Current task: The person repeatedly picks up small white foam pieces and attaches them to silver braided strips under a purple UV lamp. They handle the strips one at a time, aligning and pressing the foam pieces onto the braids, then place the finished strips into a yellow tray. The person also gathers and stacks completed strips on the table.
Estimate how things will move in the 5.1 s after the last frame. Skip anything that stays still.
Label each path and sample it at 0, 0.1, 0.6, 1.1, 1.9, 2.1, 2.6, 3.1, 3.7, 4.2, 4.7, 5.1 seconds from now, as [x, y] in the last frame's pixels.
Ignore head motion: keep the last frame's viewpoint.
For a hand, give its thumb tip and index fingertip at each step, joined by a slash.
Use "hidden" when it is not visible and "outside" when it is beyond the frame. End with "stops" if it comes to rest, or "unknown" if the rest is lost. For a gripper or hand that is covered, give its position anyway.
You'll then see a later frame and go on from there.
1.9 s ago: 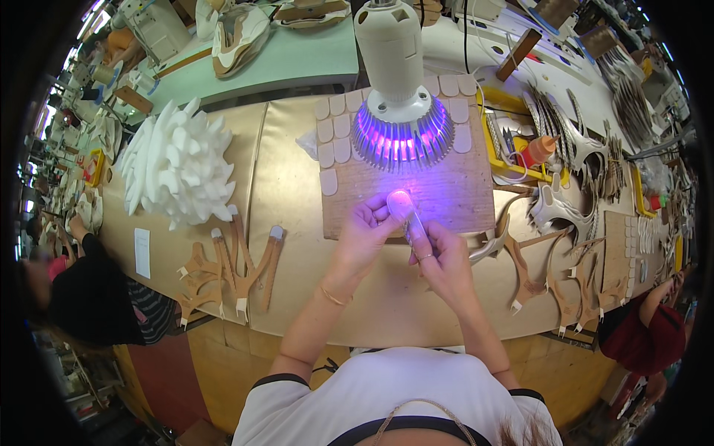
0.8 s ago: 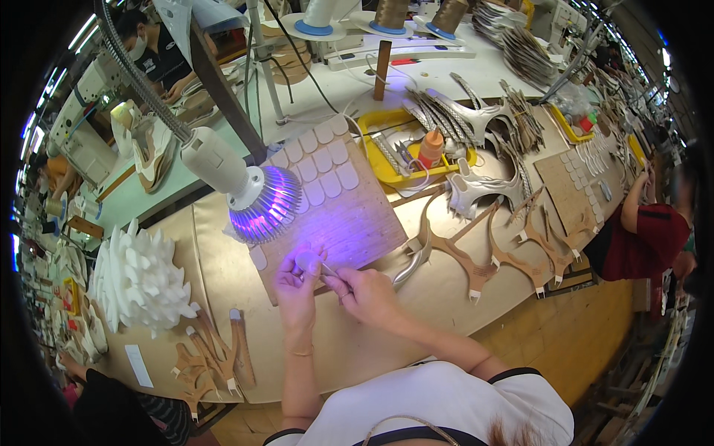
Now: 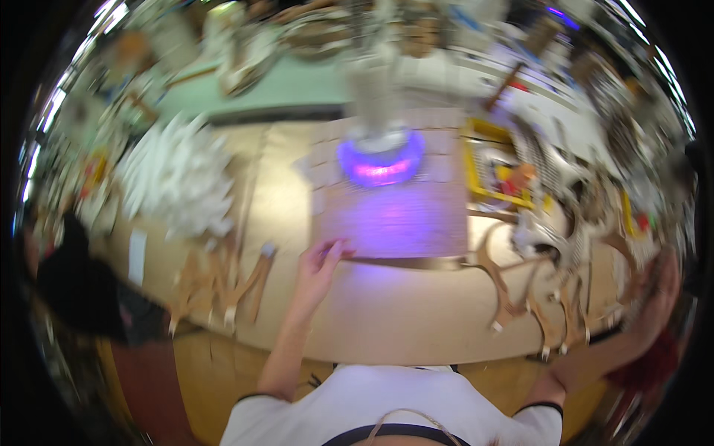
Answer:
silver braided Y-shaped sandal strap: [636, 273] [647, 196] [557, 140] hidden hidden hidden hidden hidden hidden hidden hidden hidden
silver braided Y-shaped sandal strap: [192, 284] [192, 284] [192, 284] [187, 306] [155, 323] [153, 353] [469, 302] [434, 287] [434, 274] [442, 272] [423, 264] [422, 263]
silver braided Y-shaped sandal strap: [234, 297] [234, 297] [234, 297] [202, 301] [241, 283] stops
small white rounded foam piece: [318, 201] [318, 201] [318, 201] [318, 201] [318, 201] [318, 201] [318, 201] [316, 200] [350, 213] [392, 213] stops
left hand: [341, 244]/[346, 240] [318, 246]/[321, 238] [269, 279]/[256, 268] [189, 265]/[192, 254] [142, 303]/[134, 297] [139, 349]/[127, 318] [444, 303]/[448, 265] [318, 206]/[305, 200] [346, 209]/[346, 198] [386, 216]/[389, 214] [385, 222]/[391, 206] [384, 228]/[389, 209]
right hand: [668, 263]/[664, 249] [663, 211]/[659, 200] [551, 149]/[560, 138] [579, 213]/[581, 199] [548, 265]/[553, 244] [511, 280]/[516, 252] [479, 292]/[473, 286] [422, 250]/[416, 248] [410, 240]/[411, 239] [423, 248]/[418, 243] [399, 246]/[397, 244] [398, 248]/[398, 246]

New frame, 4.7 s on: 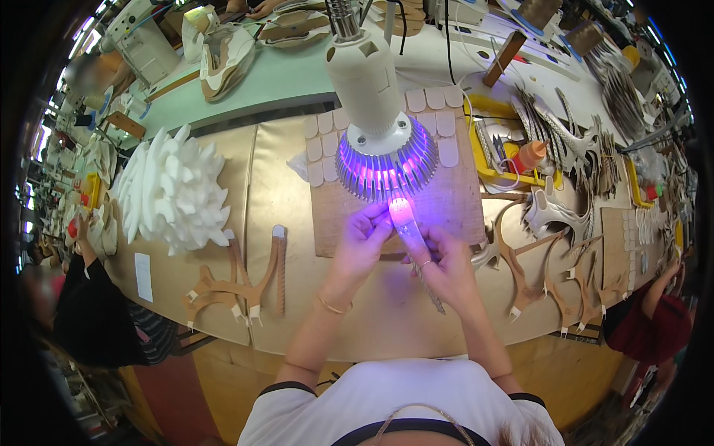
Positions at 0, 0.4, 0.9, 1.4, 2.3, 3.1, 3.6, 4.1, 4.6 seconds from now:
silver braided Y-shaped sandal strap: [437, 259] [436, 258] [436, 260] [439, 261] [438, 265] [438, 267] [560, 281] [598, 139] hidden
silver braided Y-shaped sandal strap: [251, 293] [251, 293] [251, 293] [251, 293] [251, 293] [251, 293] [251, 293] [251, 291] [204, 317]
small white rounded foam piece: [400, 211] [400, 211] [400, 212] [403, 216] [396, 215] [389, 230] hidden hidden hidden
left hand: [393, 217]/[398, 199] [393, 223]/[396, 202] [391, 223]/[397, 203] [393, 227]/[399, 205] [395, 209]/[399, 211] [389, 223]/[381, 222] [407, 277]/[409, 249] [286, 257]/[269, 246] [193, 308]/[180, 287]
right hand: [411, 241]/[408, 239] [410, 244]/[409, 240] [409, 243]/[408, 240] [411, 245]/[410, 243] [409, 248]/[409, 256] [403, 252]/[411, 253] [592, 311]/[601, 290] [595, 133]/[605, 118] [559, 262]/[563, 245]

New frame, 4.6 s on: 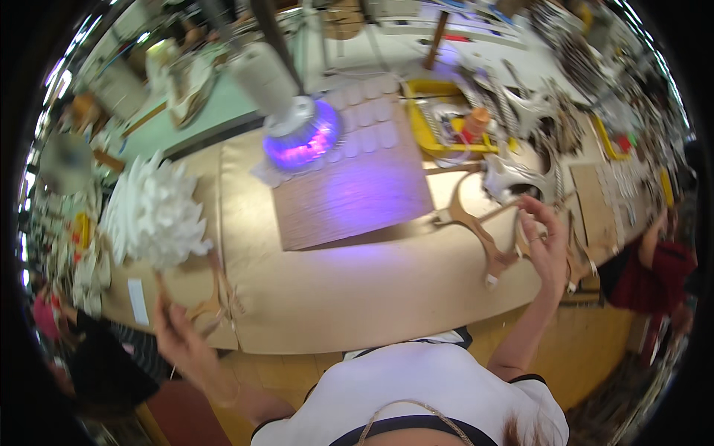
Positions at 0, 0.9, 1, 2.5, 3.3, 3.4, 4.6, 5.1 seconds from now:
silver braided Y-shaped sandal strap: [187, 318] [426, 278] [424, 275] [408, 243] [397, 242] [399, 242] [387, 234] [389, 237]
small white rounded foam piece: [275, 178] [275, 178] [274, 182] [363, 236] [359, 241] [359, 240] [353, 227] [357, 234]
left hand: [175, 307]/[164, 290] [290, 198]/[280, 190] [286, 194]/[277, 186] [357, 235]/[355, 229] [341, 233]/[356, 231] [324, 231]/[343, 225] [368, 250]/[336, 204] [310, 220]/[311, 230]
right hand: [522, 219]/[524, 202] [447, 241]/[429, 255] [440, 240]/[422, 254] [379, 246]/[384, 227] [365, 243]/[378, 229] [371, 241]/[384, 230] [362, 227]/[374, 211] [367, 233]/[380, 220]

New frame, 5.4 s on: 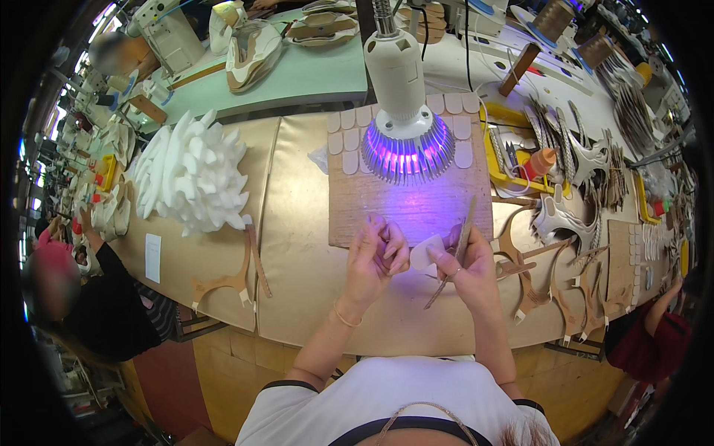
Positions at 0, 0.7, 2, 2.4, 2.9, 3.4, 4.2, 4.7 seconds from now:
silver braided Y-shaped sandal strap: [469, 265] [468, 265] [450, 238] [439, 251] stops
small white rounded foam piece: [426, 252] [426, 254] [417, 204] [403, 198] [413, 201] [415, 200] [416, 207] [407, 200]
left hand: [366, 221]/[380, 238] [375, 225]/[386, 238] [405, 210]/[402, 194] [391, 196]/[378, 178] [397, 204]/[386, 183] [398, 207]/[389, 186] [410, 211]/[403, 193] [399, 195]/[393, 188]
right hand: [432, 251]/[447, 240] [431, 253]/[447, 244] [423, 214]/[428, 201] [418, 235]/[408, 235] [414, 228]/[405, 235] [415, 228]/[407, 235] [416, 231]/[410, 242] [415, 238]/[410, 246]

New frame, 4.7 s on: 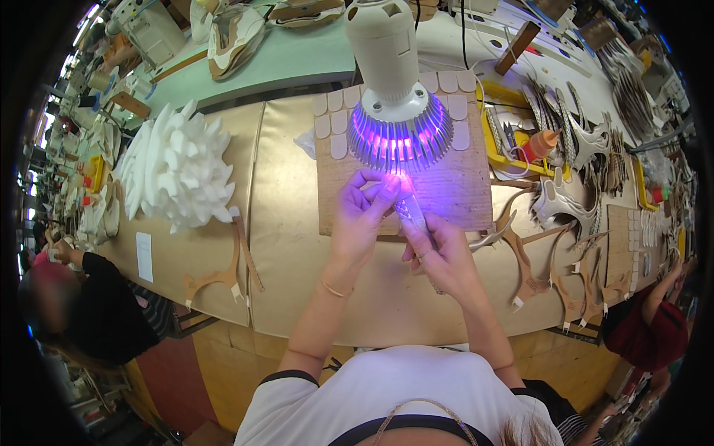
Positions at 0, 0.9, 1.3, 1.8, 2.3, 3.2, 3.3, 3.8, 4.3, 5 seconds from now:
silver braided Y-shaped sandal strap: [437, 243] [436, 249] [439, 264] [641, 238] [594, 144] hidden hidden hidden hidden hidden
silver braided Y-shaped sandal strap: [226, 277] [226, 277] [226, 277] [226, 277] [226, 277] [439, 339] [464, 346] [556, 303] [528, 243] [469, 246]
small white rounded foam piece: [400, 186] [396, 192] [383, 212] hidden hidden hidden hidden hidden hidden hidden
small white rounded foam piece: [460, 136] [460, 136] [460, 136] [460, 136] [460, 136] [460, 136] [460, 136] [460, 136] [449, 128] [439, 223]
left hand: [392, 182]/[385, 173] [397, 195]/[401, 189] [395, 210]/[389, 191] [405, 251]/[384, 216] [379, 246]/[356, 221] [428, 347]/[437, 338] [457, 344]/[473, 339] [449, 159]/[446, 141] [438, 136]/[436, 130] [411, 222]/[411, 203]
right hand: [410, 226]/[404, 234] [405, 234]/[404, 246] [403, 245]/[401, 240] [674, 232]/[670, 222] [572, 177]/[581, 156] [460, 337]/[447, 302] [481, 360]/[456, 332] [571, 279]/[554, 275] [531, 211]/[516, 212] [439, 229]/[445, 201]

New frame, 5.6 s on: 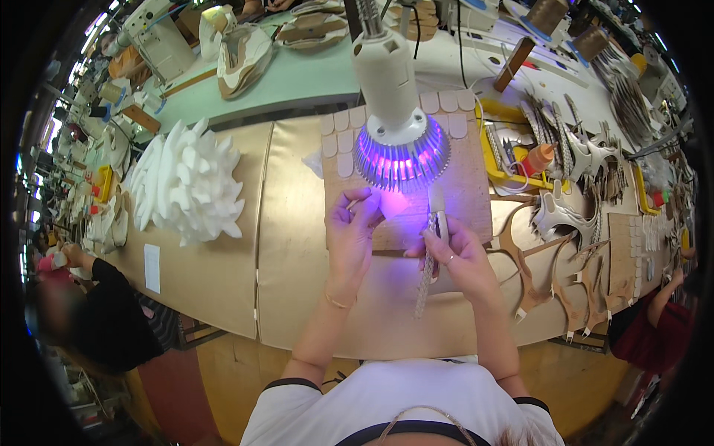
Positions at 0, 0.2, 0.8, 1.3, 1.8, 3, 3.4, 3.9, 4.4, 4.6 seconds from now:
silver braided Y-shaped sandal strap: [442, 251] [438, 256] [434, 253] [436, 257] [441, 259] [437, 259] [434, 259] [444, 262] [446, 267] [446, 268]
small white rounded foam piece: [394, 203] [403, 208] [406, 208] [408, 211] [411, 216] [400, 209] [402, 210] [415, 213] [416, 220] [411, 224]
left hand: [375, 200]/[369, 190] [391, 205]/[373, 184] [391, 212]/[374, 185] [395, 215]/[377, 191] [397, 220]/[381, 193] [402, 207]/[404, 198] [402, 211]/[405, 202] [407, 240]/[407, 204] [401, 241]/[406, 204] [397, 242]/[405, 208]
right hand: [424, 233]/[418, 231] [416, 239]/[408, 236] [416, 236]/[411, 246] [419, 235]/[417, 249] [421, 236]/[420, 256] [414, 246]/[411, 255] [413, 248]/[407, 258] [425, 246]/[410, 254] [422, 252]/[410, 259] [420, 254]/[410, 262]

